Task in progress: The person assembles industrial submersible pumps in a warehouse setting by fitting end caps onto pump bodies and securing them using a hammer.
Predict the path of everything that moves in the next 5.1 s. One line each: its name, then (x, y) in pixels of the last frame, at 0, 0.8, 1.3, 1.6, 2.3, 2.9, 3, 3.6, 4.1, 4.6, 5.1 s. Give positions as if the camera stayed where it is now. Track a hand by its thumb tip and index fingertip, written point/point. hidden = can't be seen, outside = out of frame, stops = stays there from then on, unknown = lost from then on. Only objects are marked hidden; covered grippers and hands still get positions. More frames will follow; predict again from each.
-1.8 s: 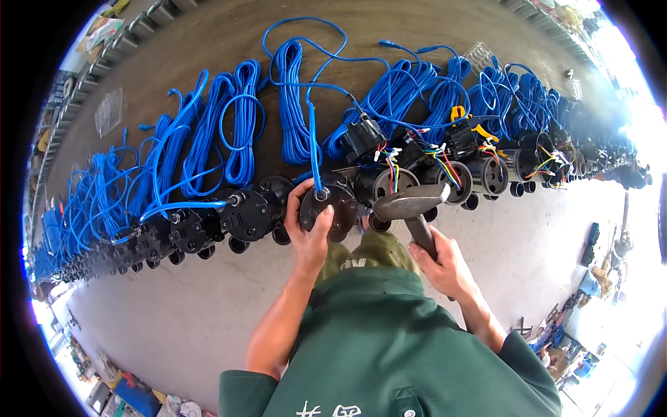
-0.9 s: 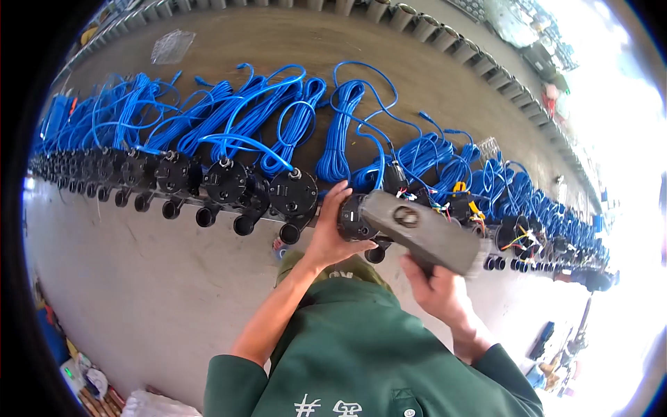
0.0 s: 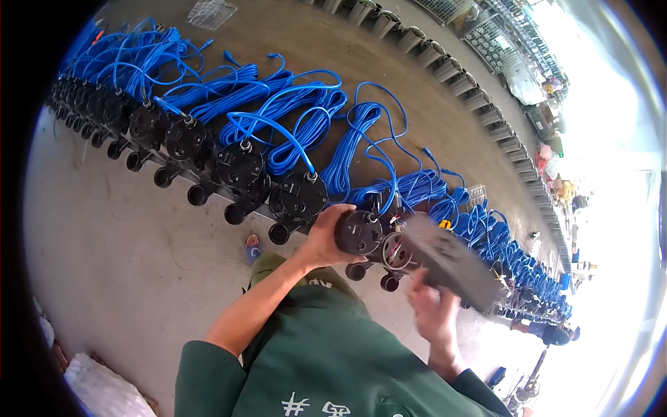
steel hammer with dark handle: (446, 269) (444, 257) (418, 260) (393, 277) (382, 284) (420, 301) (436, 298) (452, 279) (461, 279) stops
black pump end cap with blue cord: (359, 231) (350, 230) (333, 230) (314, 239) (321, 236) (359, 220) stops
black pump end cap with blue cord: (389, 202) (389, 202) (389, 202) (389, 202) (389, 202) (389, 202) (389, 202) (383, 201) (421, 207) (443, 232) (426, 238)
left hand: (360, 258)/(352, 207) (353, 257)/(346, 207) (325, 266)/(313, 231) (322, 267)/(315, 249) (319, 267)/(316, 258) (351, 289)/(344, 289) (395, 270)/(388, 271) (380, 202)/(374, 189) (404, 207)/(413, 199) (418, 228)/(411, 250) (411, 255)/(396, 253)
right hand: (405, 276)/(404, 277) (414, 272)/(410, 282) (405, 276)/(406, 286) (383, 295)/(385, 305) (376, 303)/(379, 312) (411, 313)/(418, 316) (429, 310)/(440, 313) (449, 292)/(464, 285) (430, 184)/(413, 192) (454, 194)/(437, 201) (434, 199)/(418, 213)

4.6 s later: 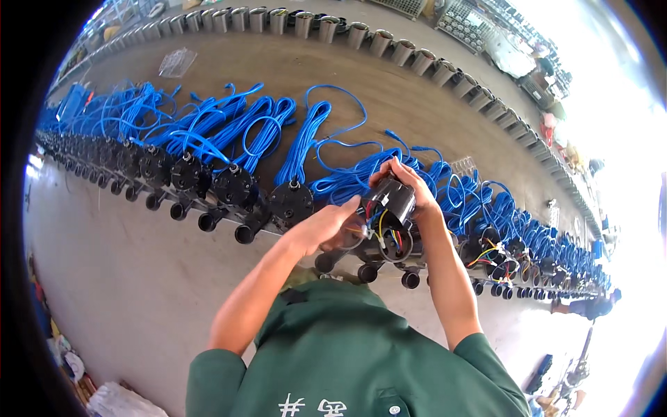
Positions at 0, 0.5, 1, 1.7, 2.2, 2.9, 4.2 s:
black pump end cap with blue cord: (391, 201) (377, 213) (373, 217) (377, 212) (381, 210) (369, 216) (358, 220)
left hand: (359, 201)/(361, 228) (369, 235)/(353, 236) (358, 236)/(332, 208) (360, 227)/(344, 199) (368, 239)/(347, 202) (356, 241)/(345, 221) (348, 230)/(335, 214)
right hand: (395, 157)/(380, 170) (376, 169)/(366, 188) (381, 176)/(373, 188) (385, 174)/(377, 187) (388, 174)/(380, 186) (388, 177)/(379, 189) (373, 192)/(372, 187)

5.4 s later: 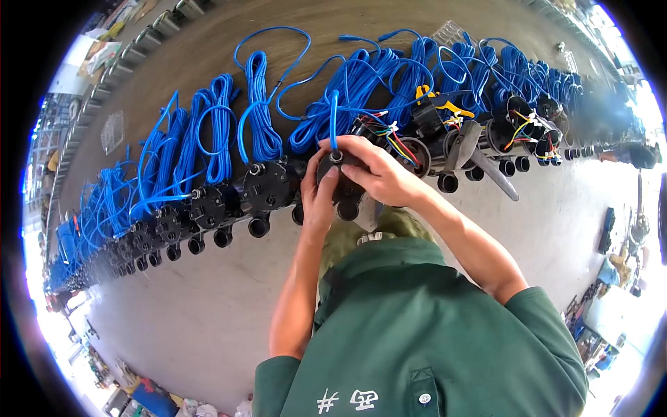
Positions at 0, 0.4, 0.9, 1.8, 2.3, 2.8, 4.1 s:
steel hammer with dark handle: (475, 155) (473, 156) (469, 166) (417, 173) (420, 168) (420, 160) (392, 162)
left hand: (330, 169)/(331, 148) (327, 173)/(336, 150) (322, 176)/(326, 158) (328, 177)/(331, 152) (339, 176)/(328, 148) (345, 180)/(329, 151) (375, 188)/(331, 147)
right hand: (352, 162)/(338, 142) (485, 179)/(488, 149) (467, 187)/(469, 180) (418, 192)/(424, 197) (421, 190)/(429, 193) (417, 183)/(419, 172) (406, 178)/(407, 159)

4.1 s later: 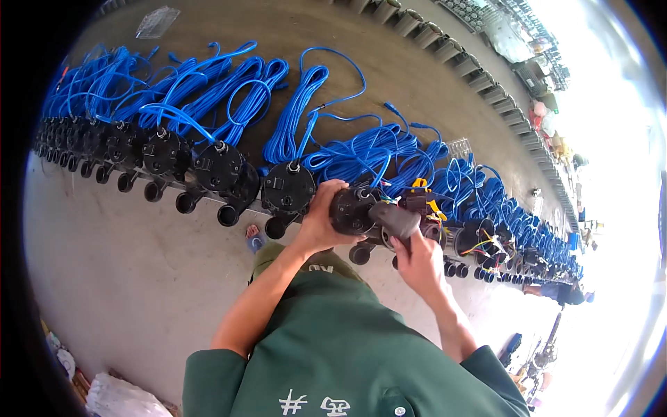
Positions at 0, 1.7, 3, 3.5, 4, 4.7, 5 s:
steel hammer with dark handle: (398, 224) (399, 253) (388, 288) (432, 253) (441, 248) (444, 252) (444, 252)
black pump end cap with blue cord: (353, 211) (323, 217) (312, 229) (346, 205) stops
black pump end cap with blue cord: (361, 195) (361, 195) (361, 195) (361, 195) (349, 176) (418, 179) (433, 179)
left hand: (360, 237)/(348, 187) (333, 251)/(320, 243) (320, 251)/(314, 233) (405, 233)/(392, 231) (347, 169)/(339, 171) (412, 166)/(433, 151) (428, 171)/(452, 157)
right hand: (400, 241)/(407, 228) (389, 265)/(393, 259) (379, 288)/(380, 280) (429, 260)/(442, 254) (438, 255)/(454, 240) (444, 152)/(434, 152) (443, 165)/(440, 167)

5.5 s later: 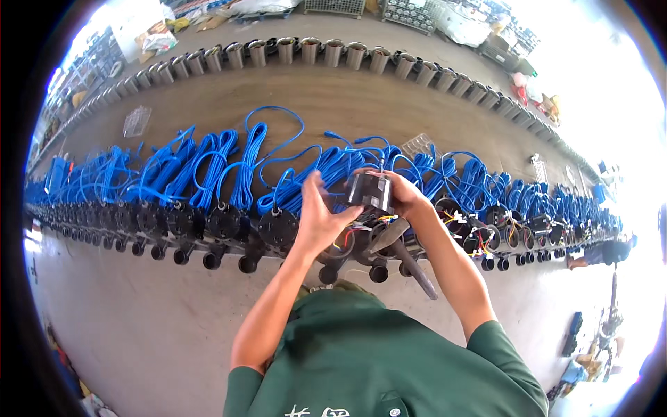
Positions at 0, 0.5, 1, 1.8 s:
black pump end cap with blue cord: (368, 194) (372, 199) (368, 205) (364, 219)
left hand: (357, 206)/(332, 175) (355, 248)/(339, 212) (329, 230)/(341, 227) (357, 241)/(359, 250)
right hand: (371, 169)/(356, 173) (365, 178)/(358, 181) (362, 183)/(357, 183) (349, 194)/(344, 199)

